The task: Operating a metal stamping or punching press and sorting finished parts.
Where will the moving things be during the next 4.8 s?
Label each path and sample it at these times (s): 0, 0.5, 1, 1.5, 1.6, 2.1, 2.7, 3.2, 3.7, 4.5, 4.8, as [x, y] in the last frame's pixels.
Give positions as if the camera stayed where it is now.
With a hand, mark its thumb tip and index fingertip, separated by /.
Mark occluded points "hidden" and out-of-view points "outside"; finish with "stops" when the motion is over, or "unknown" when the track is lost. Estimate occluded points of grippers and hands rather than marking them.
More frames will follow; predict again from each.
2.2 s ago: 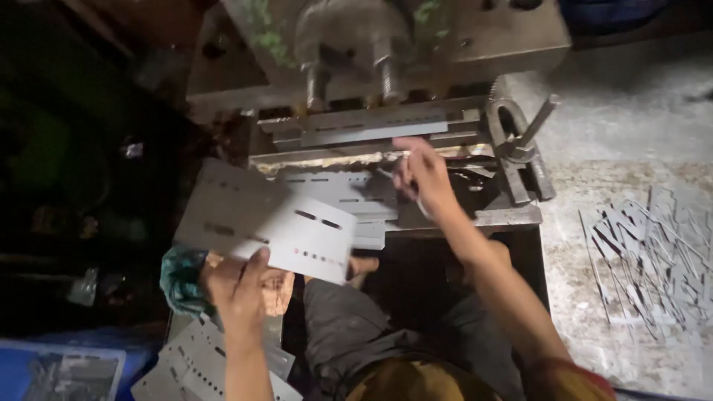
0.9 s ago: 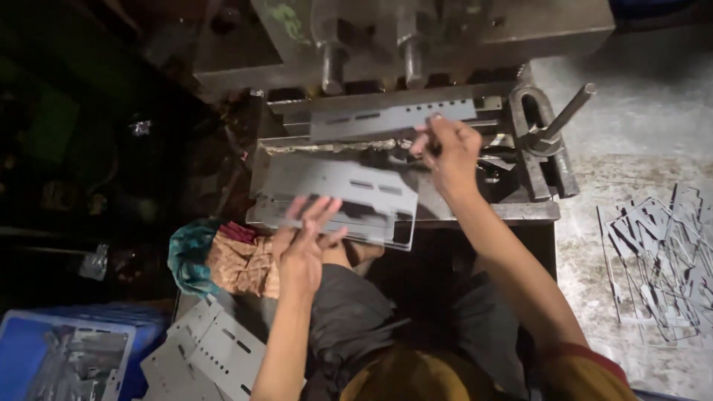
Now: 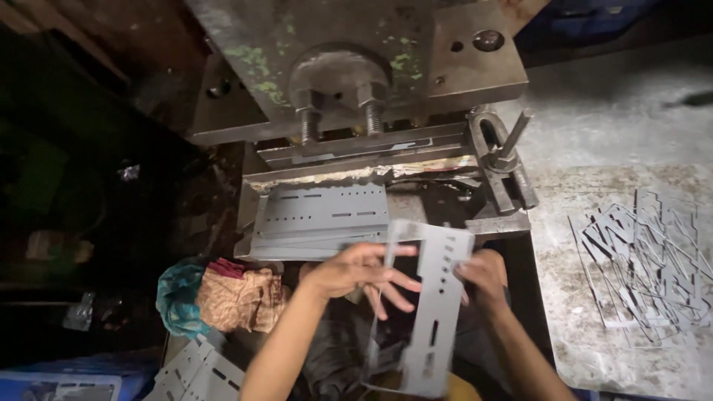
perforated gray metal plate: [362, 150] [389, 170] hidden hidden hidden hidden hidden hidden hidden hidden hidden
perforated gray metal plate: [418, 307] [336, 206] [364, 146] [365, 150] [347, 159] [590, 231] [619, 242] hidden hidden hidden hidden
perforated gray metal plate: [325, 208] [325, 208] [325, 208] [319, 222] [248, 224] [365, 140] [365, 155] [367, 153] [511, 276] [458, 297] [460, 296]
perforated gray metal plate: hidden hidden hidden hidden [328, 213] [328, 213] [328, 213] [332, 212] [295, 196] [361, 137] [361, 137]
left hand: [388, 267]/[415, 252] [302, 186]/[321, 171] [340, 234]/[338, 208] [295, 247]/[300, 226] [257, 273]/[249, 270] [353, 154]/[366, 163] [337, 240]/[333, 206] [320, 233]/[328, 207] [308, 223]/[309, 208] [432, 235]/[457, 237] [423, 262]/[455, 248]
right hand: [464, 267]/[455, 280] [451, 193]/[443, 224] [656, 333]/[634, 334] [408, 155]/[401, 156] [411, 146]/[398, 159] [668, 318]/[656, 330] [484, 266]/[461, 269] [419, 165]/[410, 189] [567, 316]/[568, 302] [532, 290]/[507, 286] [507, 241]/[489, 247]

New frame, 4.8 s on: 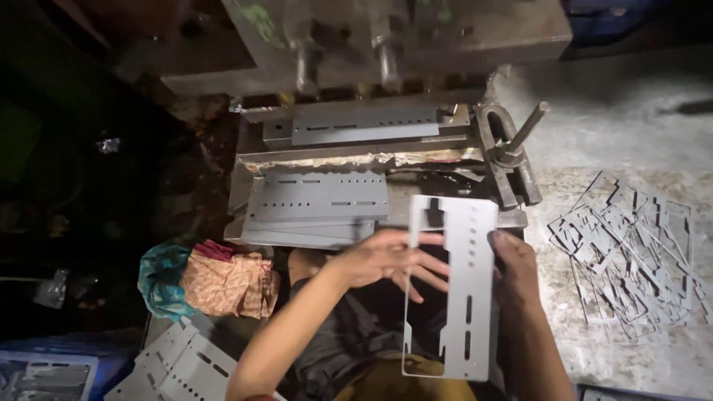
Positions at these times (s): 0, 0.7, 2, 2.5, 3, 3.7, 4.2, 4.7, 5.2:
perforated gray metal plate: [450, 287] [305, 196] [368, 134] [401, 145] [543, 248] [602, 244] hidden hidden hidden
perforated gray metal plate: [364, 123] [359, 132] [435, 295] [323, 177] [364, 130] [369, 137] [544, 247] [609, 254] hidden
perforated gray metal plate: [323, 197] [323, 197] [323, 197] [323, 197] [323, 197] [318, 211] [370, 122] [367, 132] [367, 132]
perforated gray metal plate: hidden hidden hidden hidden hidden hidden [328, 197] [328, 197] [294, 194]
left hand: [419, 252]/[449, 240] [284, 223]/[283, 197] [392, 267]/[418, 252] [270, 189]/[287, 171] [349, 211]/[352, 187] [300, 218]/[305, 206] [355, 137]/[366, 144] [333, 226]/[347, 187] [282, 239]/[273, 234]
right hand: [499, 236]/[481, 241] [394, 140]/[383, 148] [452, 242]/[452, 255] [443, 168]/[435, 181] [645, 311]/[608, 311] [416, 144]/[401, 141] [600, 332]/[588, 333] [549, 302]/[531, 300] [416, 220]/[405, 216]

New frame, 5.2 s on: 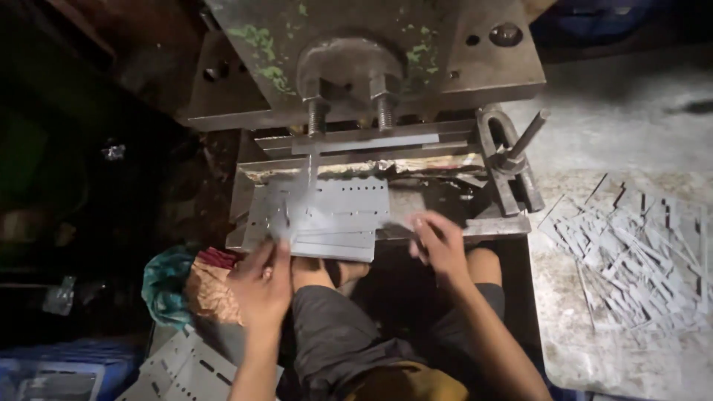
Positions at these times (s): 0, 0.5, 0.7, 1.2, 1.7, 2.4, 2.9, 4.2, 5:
perforated gray metal plate: [365, 143] [419, 213] [430, 261] [439, 296] [318, 240] [367, 140] [367, 140] hidden hidden
perforated gray metal plate: [295, 200] [322, 173] [366, 131] [358, 140] [358, 140] [434, 265] [402, 294] [369, 147] [373, 137]
perforated gray metal plate: hidden hidden [323, 209] [323, 209] [323, 209] [323, 209] [323, 209] [323, 209] [297, 222]
left hand: [284, 245]/[275, 240] [318, 206]/[319, 206] [357, 142]/[367, 150] [401, 273]/[428, 256] [288, 266]/[294, 236] [350, 146]/[364, 159] [363, 275]/[385, 253] [333, 232]/[343, 210] [283, 258]/[278, 243]
right hand: [418, 224]/[406, 220] [469, 244]/[461, 262] [486, 282]/[469, 297] [475, 240]/[458, 245] [409, 182]/[400, 175] [486, 283]/[474, 290] [419, 241]/[415, 245] [508, 291]/[498, 285] [416, 143]/[400, 149]

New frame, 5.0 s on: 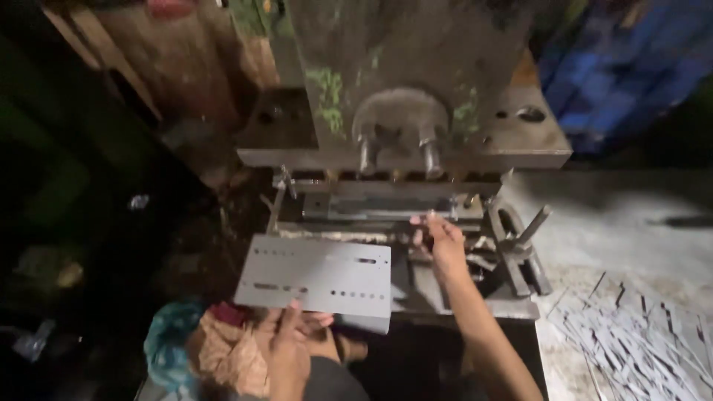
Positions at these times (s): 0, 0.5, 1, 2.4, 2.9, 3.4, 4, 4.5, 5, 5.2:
perforated gray metal plate: [315, 276] [390, 210] [387, 210] [426, 369] [389, 330] [338, 283] [357, 248] [385, 209] stops
perforated gray metal plate: hidden [341, 272] [341, 272] [341, 272] [341, 272] [386, 217] [377, 235] [411, 364] [400, 361] [424, 362]
left hand: [298, 309]/[294, 295] [378, 217]/[387, 224] [358, 298]/[369, 271] [424, 281]/[436, 291] [352, 322]/[362, 299] [309, 298]/[308, 275] [321, 280]/[313, 256] [347, 226]/[365, 225] [368, 221]/[381, 238] [407, 318]/[430, 322]

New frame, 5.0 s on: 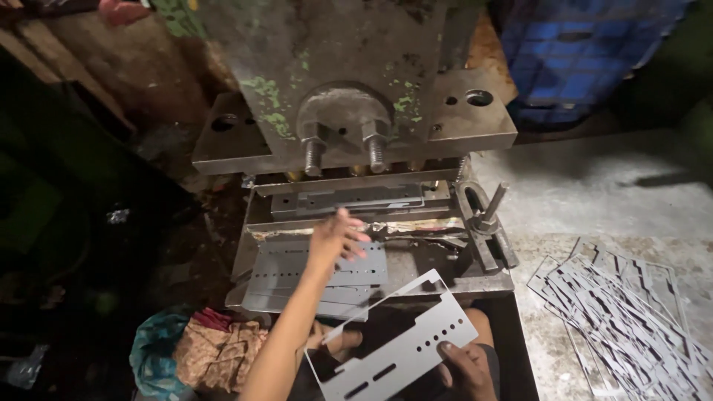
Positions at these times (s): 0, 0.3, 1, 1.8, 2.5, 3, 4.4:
perforated gray metal plate: [361, 199] [361, 199] [379, 217] hidden hidden hidden hidden
perforated gray metal plate: [392, 345] [413, 344] [322, 271] [363, 211] [464, 288] [595, 298] hidden
left hand: [346, 213]/[363, 228] [390, 305]/[415, 305] [307, 290]/[302, 263] [322, 287]/[333, 263] [330, 256]/[340, 248] [334, 287]/[336, 257] [328, 327]/[330, 271]
right hand: [447, 344]/[438, 351] [461, 321]/[448, 332] [414, 230]/[406, 239] [471, 353]/[464, 339] [525, 310]/[528, 321] [499, 344]/[490, 337] [451, 338]/[441, 335]

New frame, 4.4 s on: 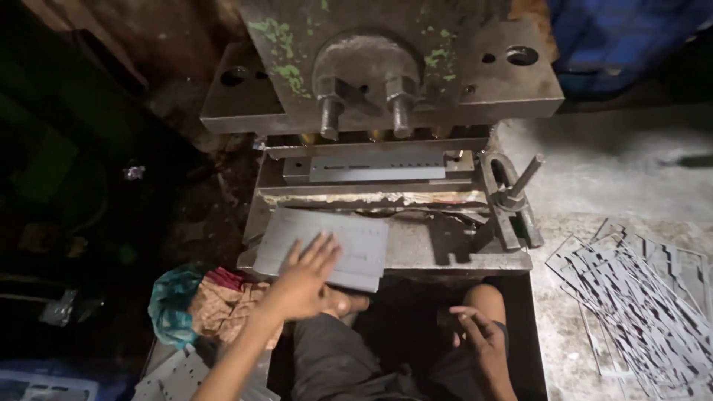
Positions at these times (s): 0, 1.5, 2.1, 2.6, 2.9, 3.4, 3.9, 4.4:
perforated gray metal plate: [378, 167] [436, 320] [338, 269] [374, 174] [374, 174] [371, 179] hidden hidden
perforated gray metal plate: [325, 245] [372, 172] [373, 175] [423, 308] [422, 331] [329, 250] [375, 173] [375, 173]
perforated gray metal plate: hidden [324, 252] [324, 252] [324, 252] [324, 252] [324, 252] [324, 252] [302, 260]
left hand: [336, 298]/[340, 243] [412, 254]/[431, 261] [315, 281]/[324, 253] [375, 182]/[391, 197] [406, 282]/[429, 290] [299, 265]/[301, 241] [362, 218]/[362, 201] [281, 289]/[300, 272]
right hand: [460, 316]/[449, 312] [491, 331]/[471, 339] [415, 182]/[403, 186] [486, 320]/[470, 328] [483, 311]/[466, 299] [418, 181]/[406, 190] [645, 379]/[651, 376] [443, 294]/[433, 290]

